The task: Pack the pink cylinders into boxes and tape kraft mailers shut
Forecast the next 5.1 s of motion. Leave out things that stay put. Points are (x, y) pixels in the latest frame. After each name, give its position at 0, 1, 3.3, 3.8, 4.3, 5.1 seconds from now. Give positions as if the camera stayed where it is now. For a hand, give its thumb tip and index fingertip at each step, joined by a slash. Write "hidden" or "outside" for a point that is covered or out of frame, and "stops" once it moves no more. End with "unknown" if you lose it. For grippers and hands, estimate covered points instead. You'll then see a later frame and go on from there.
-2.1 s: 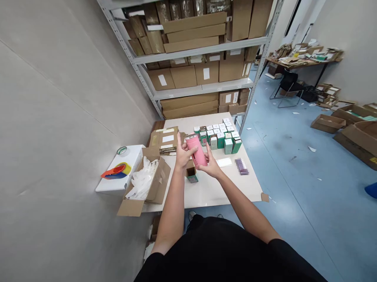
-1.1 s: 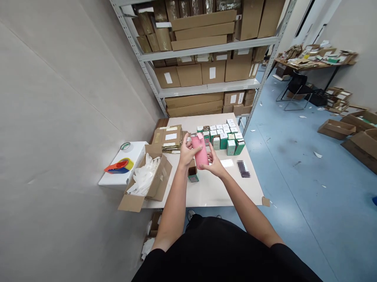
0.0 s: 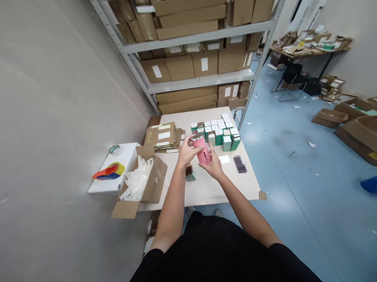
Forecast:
pink cylinder with silver top: (201, 150) (204, 161) (187, 170) hidden hidden hidden
left hand: (203, 147)/(196, 135) (205, 163)/(199, 155) (186, 172)/(185, 165) (186, 169)/(186, 165) (184, 177)/(186, 169) (185, 176)/(187, 171)
right hand: (199, 164)/(209, 143) (241, 163)/(245, 161) unknown

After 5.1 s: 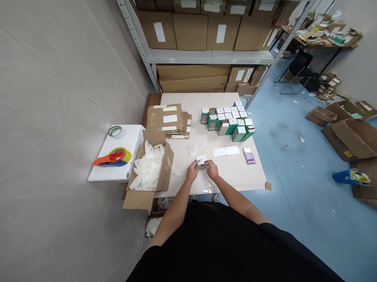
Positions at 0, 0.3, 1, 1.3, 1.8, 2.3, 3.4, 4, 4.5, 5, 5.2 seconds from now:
small green box with white lid: (201, 162) (201, 162) (202, 162) (202, 163) (203, 163) (203, 163) (203, 162) (203, 163) (189, 152) stops
left hand: (199, 166)/(200, 161) (198, 165)/(199, 160) (197, 164)/(200, 158) (198, 165)/(199, 158) (198, 165)/(200, 158) (198, 166)/(202, 160) (199, 165)/(201, 159) (198, 167)/(200, 159) (186, 160)/(186, 148) (185, 155)/(182, 146) (187, 153)/(183, 145)
right hand: (206, 165)/(203, 163) (204, 164)/(202, 164) (205, 163)/(203, 163) (205, 163)/(203, 164) (206, 164)/(204, 162) (205, 165)/(203, 164) (205, 163)/(207, 163) (204, 165)/(206, 159) (191, 159)/(188, 150) (195, 159)/(194, 150) (204, 159)/(203, 151)

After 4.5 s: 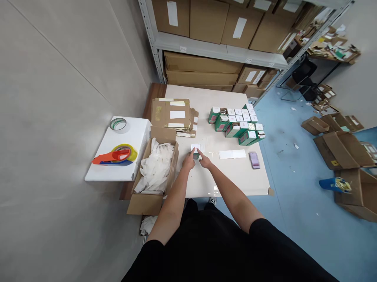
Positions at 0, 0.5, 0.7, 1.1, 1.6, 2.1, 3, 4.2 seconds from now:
orange and blue tape dispenser: (117, 156) (117, 156) (117, 156) (117, 156) (117, 156) (125, 156) (215, 156) (235, 178)
left hand: (194, 161)/(195, 148) (196, 156)/(193, 146) (201, 156)/(197, 147) (196, 165)/(189, 156) (133, 187)/(123, 177) (91, 210)/(83, 201) (184, 161)/(181, 154) (236, 162)/(234, 152)
right hand: (200, 160)/(196, 151) (206, 162)/(205, 152) (217, 163)/(215, 154) (214, 169)/(210, 161) (150, 172)/(144, 163) (124, 168)/(121, 164) (221, 169)/(219, 166) (240, 160)/(240, 151)

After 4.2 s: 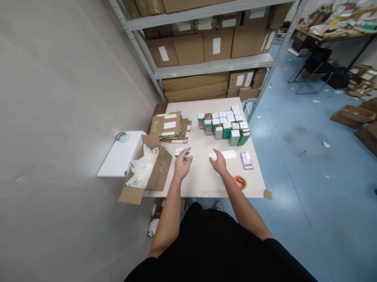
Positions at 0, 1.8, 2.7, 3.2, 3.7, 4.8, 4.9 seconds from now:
kraft mailer box with white label: hidden (165, 124) (160, 116) (165, 112) (188, 132) (191, 175) (189, 174)
right hand: (211, 157)/(212, 149) (178, 133)/(179, 128) unknown

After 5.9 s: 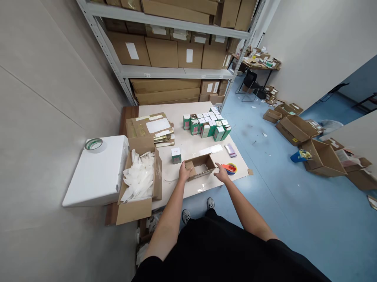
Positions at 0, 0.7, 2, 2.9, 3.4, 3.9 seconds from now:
right hand: (215, 173)/(213, 164) (211, 165)/(212, 163) (207, 168)/(207, 158) (212, 168)/(212, 160) (228, 163)/(227, 159) (228, 173)/(226, 167)

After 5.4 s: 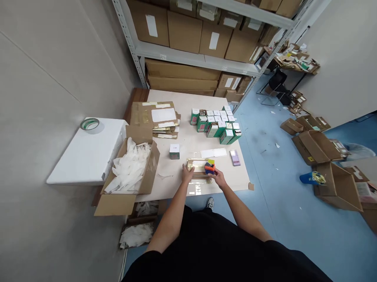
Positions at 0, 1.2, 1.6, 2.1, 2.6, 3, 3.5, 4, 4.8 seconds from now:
orange and blue tape dispenser: (210, 167) (204, 166) (205, 166) (201, 165) (200, 165) (198, 166) (213, 164) (229, 166) (231, 175)
left hand: (193, 167)/(184, 162) (193, 160)/(192, 159) (190, 163)/(188, 164) (185, 165)/(184, 166) (189, 167)/(187, 166) (190, 165)/(188, 165) stops
right hand: (208, 174)/(208, 169) (208, 175)/(206, 169) (209, 168)/(207, 162) (202, 162)/(204, 162) (200, 163)/(202, 163) (198, 165)/(204, 163) (212, 164)/(218, 162) (230, 165)/(234, 164) (227, 173)/(228, 171)

